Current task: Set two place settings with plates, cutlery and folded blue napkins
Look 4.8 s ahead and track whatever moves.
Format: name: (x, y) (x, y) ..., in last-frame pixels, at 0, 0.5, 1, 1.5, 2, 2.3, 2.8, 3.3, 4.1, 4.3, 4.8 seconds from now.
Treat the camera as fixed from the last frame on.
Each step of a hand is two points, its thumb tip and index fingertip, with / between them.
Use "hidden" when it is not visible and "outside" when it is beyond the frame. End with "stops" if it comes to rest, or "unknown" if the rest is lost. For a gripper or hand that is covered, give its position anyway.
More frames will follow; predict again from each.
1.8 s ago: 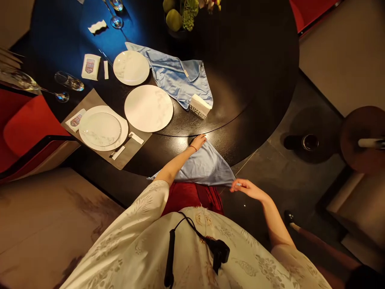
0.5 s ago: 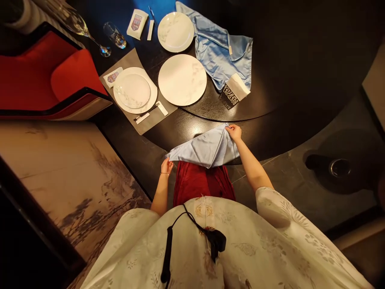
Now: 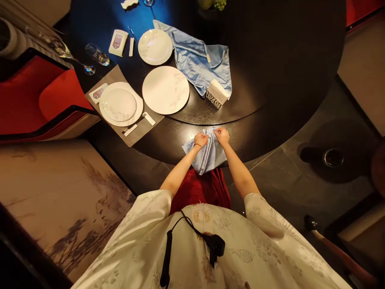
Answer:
light blue cloth napkin: (208, 153) (209, 153) (207, 150) (207, 148) (202, 156) (205, 149) (209, 146) (209, 145) (218, 148) (212, 145) (202, 146)
left hand: (207, 136)/(206, 138) (213, 129)/(213, 132) (185, 158)/(192, 156) (193, 160)/(195, 161) (186, 167)/(189, 169) (191, 149)/(192, 147) (202, 149)/(205, 151) (200, 157)/(206, 154) (213, 149)/(211, 150) (203, 145)/(205, 144) (196, 148)/(199, 149)
right hand: (214, 131)/(215, 131) (214, 131)/(214, 131) (220, 171)/(211, 165) (212, 169)/(207, 163) (211, 172)/(206, 170) (215, 152)/(214, 155) (215, 150)/(212, 151) (212, 161)/(210, 156) (205, 163)/(205, 166) (205, 152)/(200, 154) (212, 153)/(215, 151)

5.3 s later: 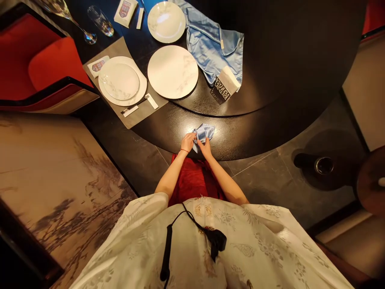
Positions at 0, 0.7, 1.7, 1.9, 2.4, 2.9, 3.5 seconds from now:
left hand: (192, 139)/(196, 139) (193, 149)/(194, 147) (187, 140)/(190, 138) (188, 136)/(189, 136) (195, 133)/(195, 132) (193, 134)/(189, 132) (198, 139)/(199, 139)
right hand: (196, 141)/(199, 138) (198, 141)/(200, 138) (190, 134)/(198, 137) (191, 137)/(199, 139) (192, 141)/(192, 139) (192, 139)/(195, 143) (207, 142)/(208, 141)

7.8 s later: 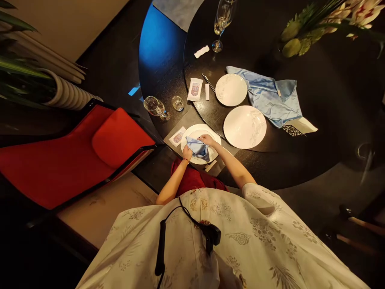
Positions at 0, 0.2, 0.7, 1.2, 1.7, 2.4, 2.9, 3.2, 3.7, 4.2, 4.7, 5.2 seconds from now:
left hand: (192, 145)/(193, 143) (190, 148)/(187, 139) (197, 143)/(201, 143) (194, 143)/(199, 143) (199, 155)/(198, 153) (188, 148)/(188, 147) (202, 150)/(199, 152) (206, 152)/(201, 153) (199, 155)/(199, 146) (190, 160)/(194, 151) (191, 155)/(194, 147) (198, 143)/(201, 140)
right hand: (198, 139)/(202, 141) (200, 137)/(200, 138) (201, 149)/(204, 142) (201, 147)/(204, 141) (201, 149)/(201, 143) (209, 154)/(211, 151) (208, 156)/(207, 154) (210, 158)/(207, 156) (208, 162)/(207, 158) (210, 142)/(211, 138) (210, 150)/(216, 142) (209, 151)/(215, 142)

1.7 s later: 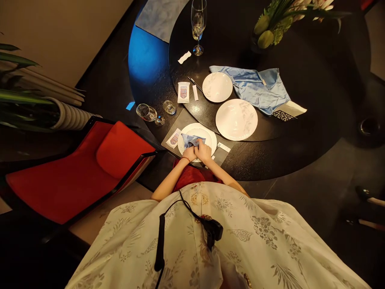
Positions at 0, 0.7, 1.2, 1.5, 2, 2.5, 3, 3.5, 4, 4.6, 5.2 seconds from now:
red chair with black frame: (85, 170) (85, 170) (85, 170) (85, 170) (85, 170) (85, 170) (85, 170) (85, 170) (85, 170) (95, 173) (100, 171)
left hand: (196, 153)/(196, 152) (185, 148)/(185, 147) (199, 148)/(197, 150) (203, 149)/(199, 151) (197, 153)/(196, 144) (188, 159)/(191, 150) (189, 153)/(190, 146) (194, 141)/(196, 139) (175, 158)/(177, 150) (110, 220)/(109, 214) (50, 230)/(32, 233)
right hand: (197, 147)/(197, 141) (207, 151)/(209, 148) (206, 152)/(205, 151) (207, 155)/(205, 153) (206, 158)/(205, 155) (205, 139)/(206, 135) (206, 146)/(211, 138) (205, 147)/(210, 139) (191, 165)/(194, 156) (130, 180)/(128, 176) (134, 177)/(132, 176)

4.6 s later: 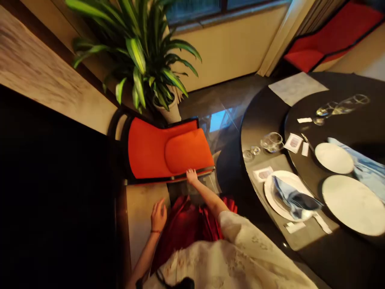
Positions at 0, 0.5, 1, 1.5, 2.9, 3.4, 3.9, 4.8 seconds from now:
red chair with black frame: (164, 151) (161, 153) (188, 194) (212, 231) (279, 162) stops
dark round lazy Susan: (358, 140) (358, 140) (358, 140) (358, 140) (358, 140) (358, 140) (371, 148) (367, 137)
left hand: (164, 204)/(165, 197) (132, 174)/(122, 166) unknown
right hand: (188, 178)/(186, 173) (185, 177)/(183, 174) (225, 215)/(222, 215) (186, 263)/(185, 272) (255, 173)/(263, 182) (230, 149)/(231, 153) (279, 107)/(286, 108) (301, 103)/(302, 105)

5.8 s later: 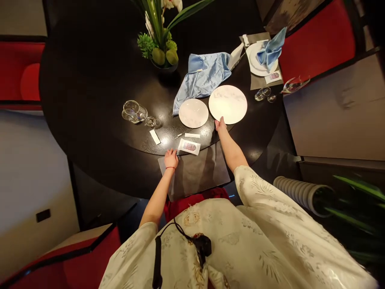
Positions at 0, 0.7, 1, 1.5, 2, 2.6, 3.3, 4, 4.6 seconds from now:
large white plate: (228, 104) (226, 141) (204, 172) (197, 169) (193, 169) stops
small white plate: (194, 113) (194, 113) (194, 113) (194, 113) (194, 113) (185, 119) (197, 165) (193, 173) (194, 172)
white ceramic chopstick rest: (155, 136) (155, 136) (155, 136) (155, 136) (155, 136) (155, 136) (155, 136) (155, 136) (146, 136)
left hand: (176, 156)/(176, 150) (175, 150)/(178, 148) (188, 168)/(188, 165) (184, 175)/(184, 176) (184, 180)/(181, 186) (187, 183)/(185, 188) (184, 178)/(184, 187) (185, 178)/(180, 181) (149, 138)/(148, 139)
right hand: (221, 117)/(219, 118) (243, 147)/(243, 148) (217, 159)/(217, 158) (213, 164)/(211, 159) (210, 159)/(207, 155) (198, 123)/(199, 124) (212, 156)/(214, 154) (207, 164)/(209, 158) (189, 156)/(188, 156)

